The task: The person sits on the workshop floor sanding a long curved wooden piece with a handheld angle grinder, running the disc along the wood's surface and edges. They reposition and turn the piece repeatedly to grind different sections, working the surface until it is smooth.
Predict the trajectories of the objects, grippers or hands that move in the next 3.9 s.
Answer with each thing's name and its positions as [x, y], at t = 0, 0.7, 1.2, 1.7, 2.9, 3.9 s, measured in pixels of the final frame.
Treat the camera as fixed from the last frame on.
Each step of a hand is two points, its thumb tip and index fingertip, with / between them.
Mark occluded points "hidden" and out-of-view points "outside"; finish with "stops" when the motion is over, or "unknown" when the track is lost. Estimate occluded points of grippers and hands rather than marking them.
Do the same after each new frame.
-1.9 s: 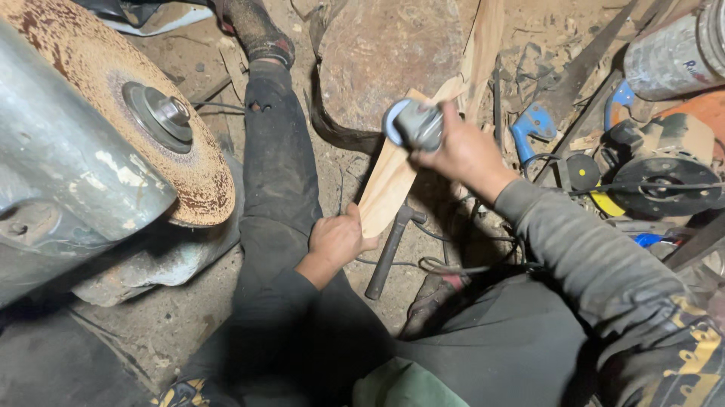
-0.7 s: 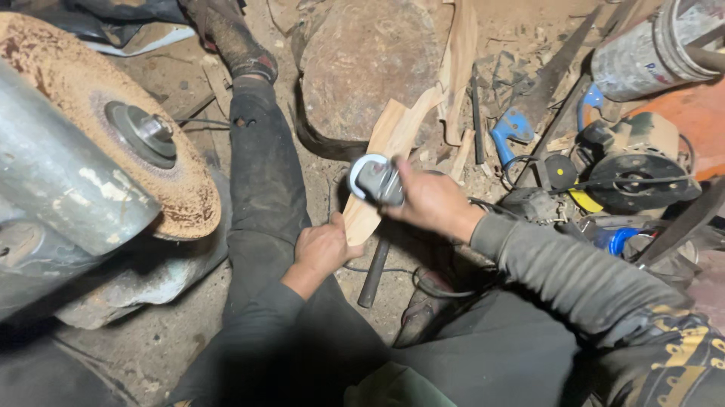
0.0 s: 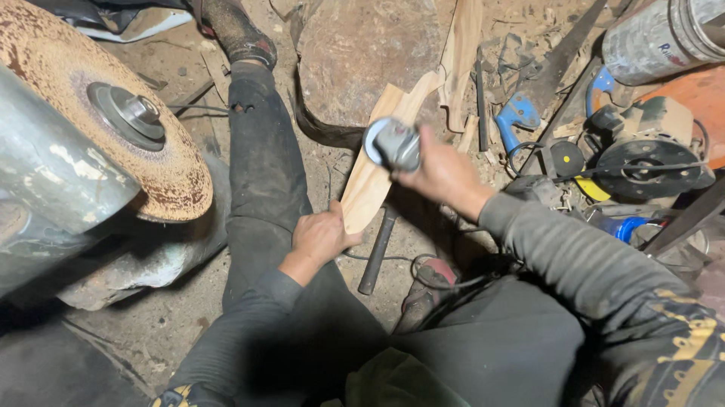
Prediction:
long curved wooden piece: [379, 161] [379, 155] [377, 157] [378, 156] [373, 159] [366, 104]
handheld angle grinder: [397, 146] [386, 180] [429, 103] [442, 85] [419, 123] [447, 90]
left hand: [359, 232]/[332, 215] [356, 231]/[329, 213] [355, 231]/[329, 212] [357, 232]/[327, 214] [354, 233]/[327, 217] [317, 157]/[280, 127]
right hand: [398, 179]/[421, 132] [395, 211]/[406, 160] [414, 132]/[452, 86] [424, 112]/[468, 77] [414, 155]/[447, 108] [433, 120]/[477, 80]

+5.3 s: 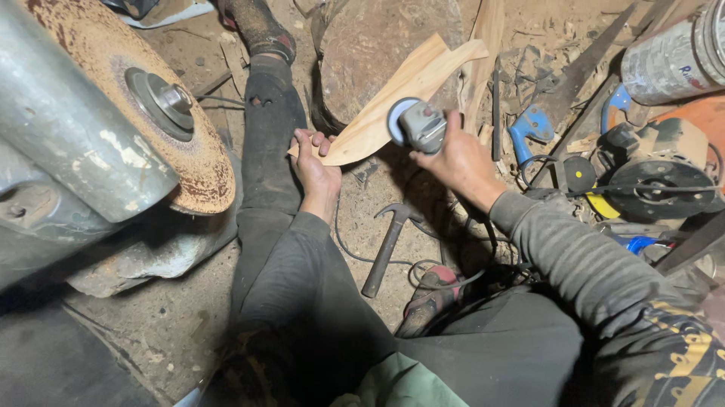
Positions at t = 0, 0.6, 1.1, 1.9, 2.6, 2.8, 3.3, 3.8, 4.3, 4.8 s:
long curved wooden piece: [392, 104] [393, 104] [390, 103] [390, 110] [411, 105] [425, 96] [396, 73] [397, 67] stops
handheld angle grinder: [421, 125] [395, 149] [420, 129] [445, 98] [505, 105] [578, 100] [533, 130] [412, 147] [404, 146] [407, 139]
left hand: [295, 130]/[308, 138] [295, 134]/[309, 140] [296, 135]/[309, 141] [298, 148]/[312, 152] [331, 159]/[343, 158] [348, 159]/[357, 158] [350, 145]/[360, 140] [344, 144]/[352, 138] [346, 145]/[356, 141] [347, 147]/[357, 142]
right hand: [416, 158]/[450, 114] [397, 185]/[423, 136] [412, 162]/[443, 111] [432, 130]/[475, 91] [476, 131]/[537, 101] [541, 131]/[616, 107] [501, 159]/[565, 123] [414, 183]/[437, 131] [409, 181]/[436, 127] [408, 174]/[434, 126]

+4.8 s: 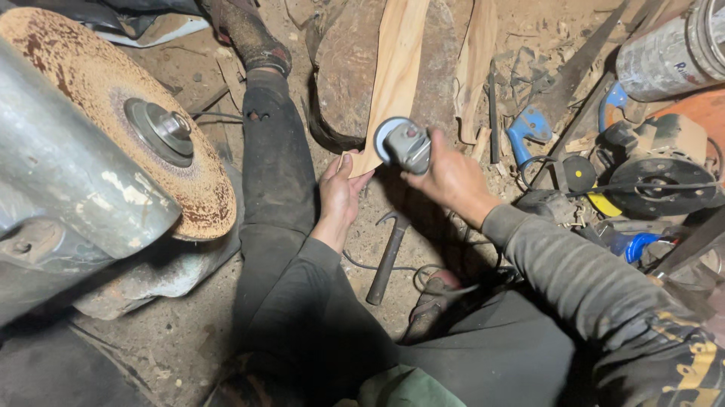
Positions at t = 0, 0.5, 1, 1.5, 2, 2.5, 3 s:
handheld angle grinder: [406, 146] [409, 133] [416, 113] [433, 87] [387, 149] [421, 120] [389, 163]
left hand: [346, 156]/[356, 150] [345, 156]/[356, 152] [345, 157]/[355, 152] [344, 159]/[353, 154] [335, 158]/[342, 154] stops
right hand: [408, 181]/[432, 133] [405, 165]/[431, 117] [410, 147]/[443, 104] [420, 117]/[459, 77] [394, 184]/[412, 139] [412, 150]/[448, 104] [393, 196]/[416, 144]

